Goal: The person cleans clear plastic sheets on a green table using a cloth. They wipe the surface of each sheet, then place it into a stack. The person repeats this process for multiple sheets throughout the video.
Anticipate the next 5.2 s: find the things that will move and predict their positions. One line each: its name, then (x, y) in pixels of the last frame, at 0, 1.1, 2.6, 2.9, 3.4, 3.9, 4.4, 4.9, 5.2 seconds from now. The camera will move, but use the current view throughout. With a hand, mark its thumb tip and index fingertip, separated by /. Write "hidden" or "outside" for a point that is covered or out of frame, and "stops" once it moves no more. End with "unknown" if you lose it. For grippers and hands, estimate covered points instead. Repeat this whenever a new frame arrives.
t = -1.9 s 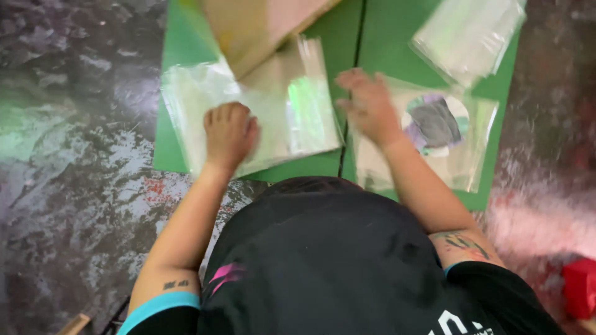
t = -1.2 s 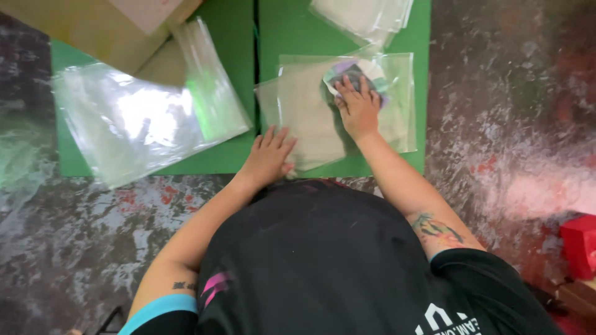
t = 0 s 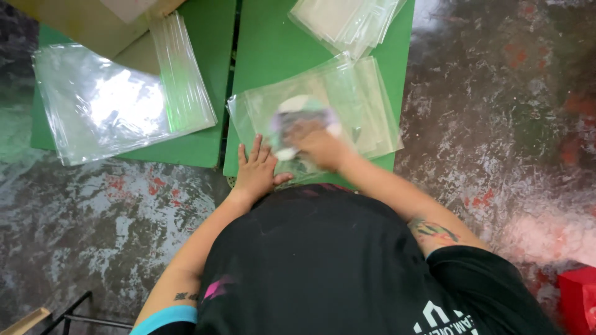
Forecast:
round patchwork cloth: (305, 128) (408, 105) (345, 97) (296, 135) (322, 117) (389, 82) (362, 97) (370, 113) (370, 113)
clear plastic sheet: (315, 116) (313, 121) (312, 124) (313, 121) (314, 117) (317, 129) (320, 174) (244, 172) (193, 113)
left hand: (291, 178)/(276, 143) (287, 177)/(289, 160) (267, 138)/(252, 110) (291, 172)/(272, 142) (294, 170)/(276, 135) (273, 148)/(271, 134) (232, 179)/(238, 171) (175, 180)/(181, 174) (93, 156)/(98, 138)
right hand: (300, 147)/(289, 137) (419, 103)/(418, 91) (360, 126)/(355, 109) (299, 157)/(285, 146) (328, 131)/(315, 119) (392, 94)/(393, 78) (343, 136)/(344, 83) (321, 119)/(324, 116) (289, 99)/(294, 96)

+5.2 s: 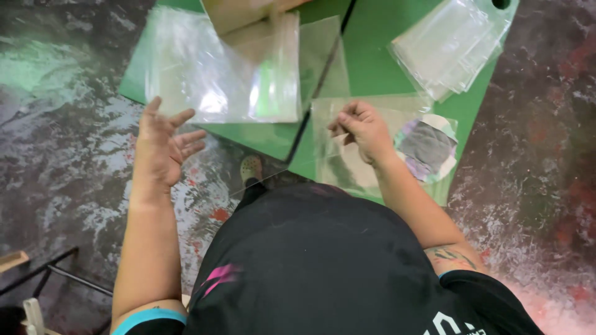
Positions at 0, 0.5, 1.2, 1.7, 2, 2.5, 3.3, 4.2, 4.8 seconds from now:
round patchwork cloth: (426, 148) (426, 148) (426, 148) (426, 148) (426, 148) (426, 148) (409, 149) (359, 135) (421, 134)
clear plastic sheet: (261, 102) (240, 102) (232, 78) (215, 71) (216, 76) (213, 79) (213, 71) stops
clear plastic sheet: (377, 149) (377, 149) (377, 149) (377, 149) (377, 149) (377, 149) (377, 149) (357, 145) (347, 140)
left hand: (150, 116)/(154, 101) (200, 93)/(191, 69) (209, 74)/(199, 47) (216, 82)/(210, 53) (235, 104)/(235, 74) (234, 99)/(233, 68) (312, 175)/(323, 145) (320, 180)/(307, 137) (319, 180)/(307, 137)
right hand: (339, 115)/(344, 114) (303, 121)/(304, 105) (300, 101)/(302, 96) (284, 97)/(285, 87) (245, 108)/(237, 77) (247, 102)/(242, 72) (379, 149)/(411, 133) (361, 134)/(368, 113) (399, 130)/(401, 112)

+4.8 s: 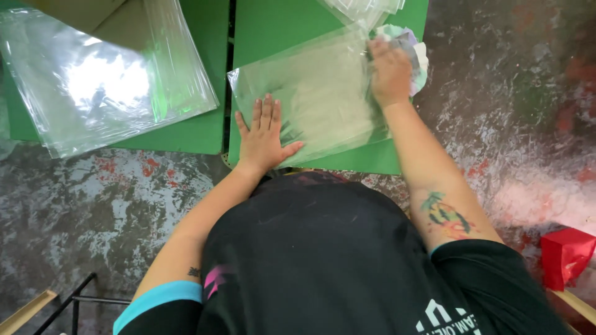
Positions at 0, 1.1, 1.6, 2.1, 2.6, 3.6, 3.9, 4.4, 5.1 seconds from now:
round patchwork cloth: (399, 61) (479, 58) (397, 34) (284, 112) (335, 70) (370, 68) (359, 93) stops
clear plastic sheet: (312, 98) (327, 105) (310, 71) (324, 99) (324, 105) (271, 79) (254, 125) (205, 139) (87, 116)
left hand: (302, 144)/(274, 102) (287, 141)/(289, 137) (234, 96)/(235, 91) (275, 136)/(240, 112) (279, 147)/(268, 107) (207, 103)/(215, 68) (271, 165)/(293, 182) (165, 182)/(161, 202) (57, 152)/(64, 140)
right hand: (374, 62)/(371, 40) (499, 64)/(508, 55) (407, 55)/(396, 45) (296, 141)/(271, 122) (338, 93)/(327, 79) (360, 89)/(358, 64) (337, 88)/(331, 76) (354, 32)/(294, 62) (215, 63)/(197, 33)

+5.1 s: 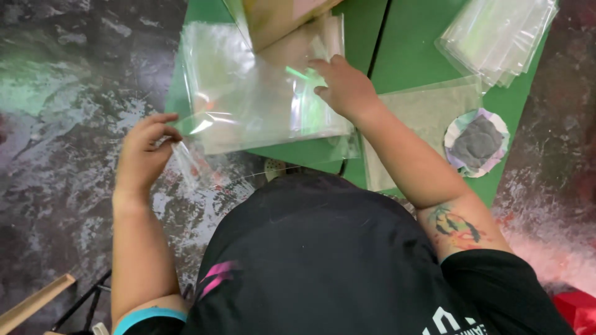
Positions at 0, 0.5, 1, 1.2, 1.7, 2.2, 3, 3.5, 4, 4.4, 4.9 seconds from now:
round patchwork cloth: (477, 142) (477, 142) (477, 142) (477, 142) (477, 142) (477, 142) (477, 142) (458, 116) (376, 133) (393, 88) (412, 111)
clear plastic sheet: (265, 126) (255, 95) (258, 98) (259, 97) (261, 91) (264, 92) (286, 81) stops
clear plastic sheet: (424, 133) (424, 133) (424, 133) (424, 133) (424, 133) (424, 133) (424, 133) (424, 133) (426, 111) (425, 118) (424, 118)
left hand: (168, 147)/(178, 137) (217, 108)/(221, 88) (270, 125)/(262, 88) (271, 118)/(262, 78) (272, 113)/(257, 69) (269, 109)/(261, 67) (296, 130)/(292, 104) (355, 173)/(350, 137) (350, 169)/(336, 134) (351, 171)/(337, 134) (353, 173)/(339, 136)
right hand: (321, 90)/(313, 63) (304, 84)/(309, 47) (283, 113)/(281, 80) (279, 105)/(277, 70) (277, 104)/(274, 69) (286, 97)/(284, 62) (413, 107)/(434, 81) (425, 126)/(436, 110) (350, 153)/(343, 132) (359, 103)/(365, 82) (389, 127)/(391, 108)

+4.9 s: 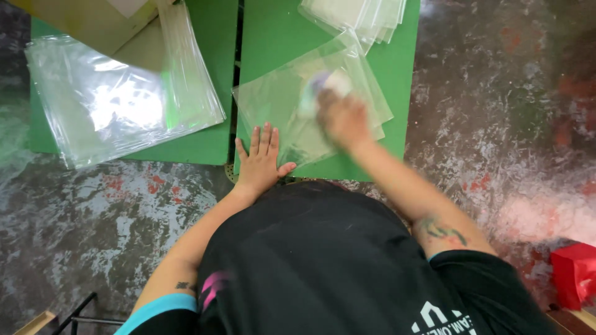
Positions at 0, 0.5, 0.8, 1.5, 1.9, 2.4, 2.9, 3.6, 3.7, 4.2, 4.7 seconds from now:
round patchwork cloth: (325, 94) (414, 86) (465, 77) (277, 134) (323, 70) (340, 82) (338, 101) stops
clear plastic sheet: (315, 100) (316, 111) (326, 126) (315, 111) (304, 116) (257, 122) (197, 142) (137, 117) (149, 116) (145, 108) (154, 103)
left hand: (296, 166)/(275, 131) (282, 151)/(280, 135) (267, 131)/(274, 137) (256, 149)/(275, 144) (277, 162)/(279, 153) (231, 159)/(243, 147) (151, 158)/(146, 153) (81, 137)/(83, 110) (115, 117)/(111, 96) (205, 118)/(189, 83) (205, 123)/(185, 78)
right hand: (324, 113)/(323, 93) (412, 86)/(425, 67) (473, 76)/(478, 55) (278, 151)/(265, 136) (320, 88)/(312, 75) (330, 93)/(328, 78) (310, 92)/(315, 34) (231, 86)/(230, 78) (238, 83)/(236, 80) (237, 70)/(237, 64) (227, 103)/(215, 77)

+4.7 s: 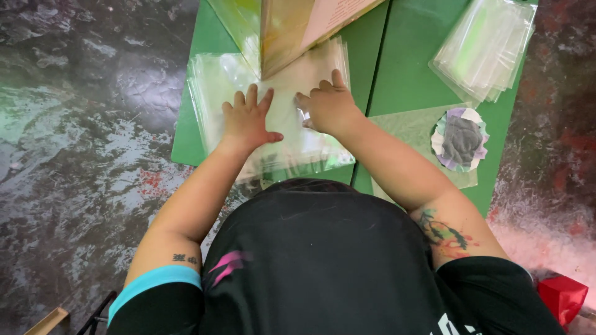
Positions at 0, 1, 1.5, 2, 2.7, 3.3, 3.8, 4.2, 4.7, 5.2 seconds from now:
round patchwork cloth: (460, 139) (460, 139) (460, 139) (452, 137) (382, 155) (447, 117) (461, 149) (514, 156) (563, 151) (382, 159)
clear plastic sheet: (277, 119) (278, 119) (277, 117) (297, 123) stops
clear plastic sheet: (421, 152) (421, 152) (421, 152) (421, 152) (403, 145) (406, 154) (403, 147) (463, 165) (422, 160) (405, 156)
left hand: (282, 137)/(269, 92) (268, 120)/(263, 87) (272, 127)/(259, 92) (341, 189)/(355, 172) (350, 194)/(328, 164) (349, 202)/(334, 162) (342, 208)/(336, 167) (352, 184)/(359, 183) (322, 154)/(324, 153) (328, 173)/(322, 160)
right hand: (309, 122)/(300, 96) (287, 105)/(279, 74) (290, 122)/(284, 91) (417, 125)/(455, 107) (347, 158)/(342, 155) (410, 116)/(409, 104) (436, 148)/(446, 134) (494, 152)/(492, 152) (505, 150)/(507, 149) (357, 169)/(361, 160)

